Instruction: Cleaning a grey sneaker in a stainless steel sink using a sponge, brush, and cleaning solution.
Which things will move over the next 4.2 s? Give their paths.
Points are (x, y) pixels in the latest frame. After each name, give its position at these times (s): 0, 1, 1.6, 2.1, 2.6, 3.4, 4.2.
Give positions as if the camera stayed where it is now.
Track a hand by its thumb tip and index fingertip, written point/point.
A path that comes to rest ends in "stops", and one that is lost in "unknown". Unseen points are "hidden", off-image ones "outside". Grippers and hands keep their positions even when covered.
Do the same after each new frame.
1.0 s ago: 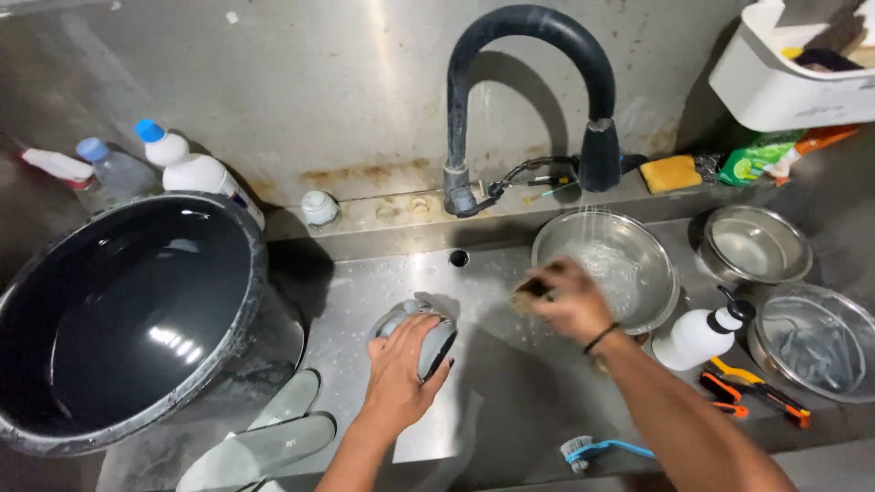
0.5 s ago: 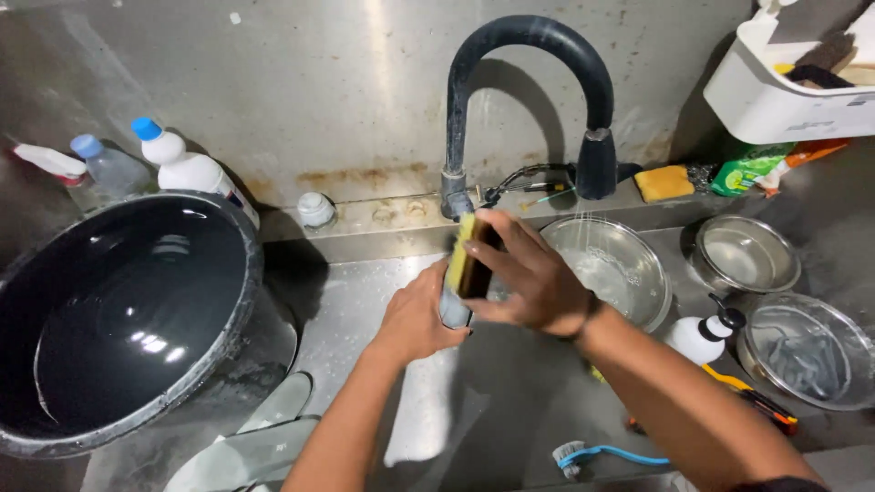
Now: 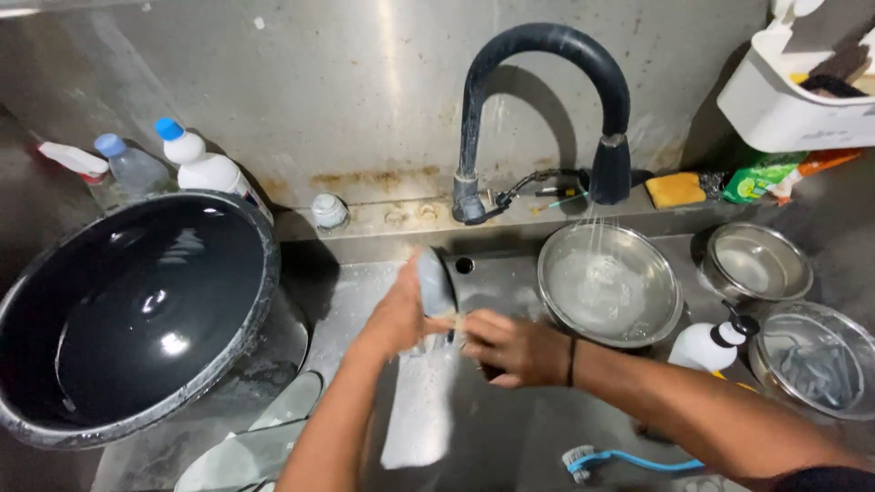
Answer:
grey sneaker: (435, 298) (407, 377) (413, 373) (406, 384) (416, 368) (429, 358) (434, 354)
wooden scrub brush with yellow bristles: (473, 342) (406, 340) (447, 321) (402, 358) (460, 309) (577, 290) (460, 301)
left hand: (455, 331)/(418, 250) (368, 361)/(370, 352) (378, 394)/(356, 390) (381, 406)/(372, 383) (377, 408)/(366, 394) (412, 399)/(400, 347) (415, 391)/(399, 341)
right hand: (489, 376)/(465, 344) (420, 334)/(416, 323) (439, 324)/(445, 310) (404, 354)/(401, 341) (443, 309)/(447, 299) (558, 289)/(569, 274) (453, 314)/(455, 299)

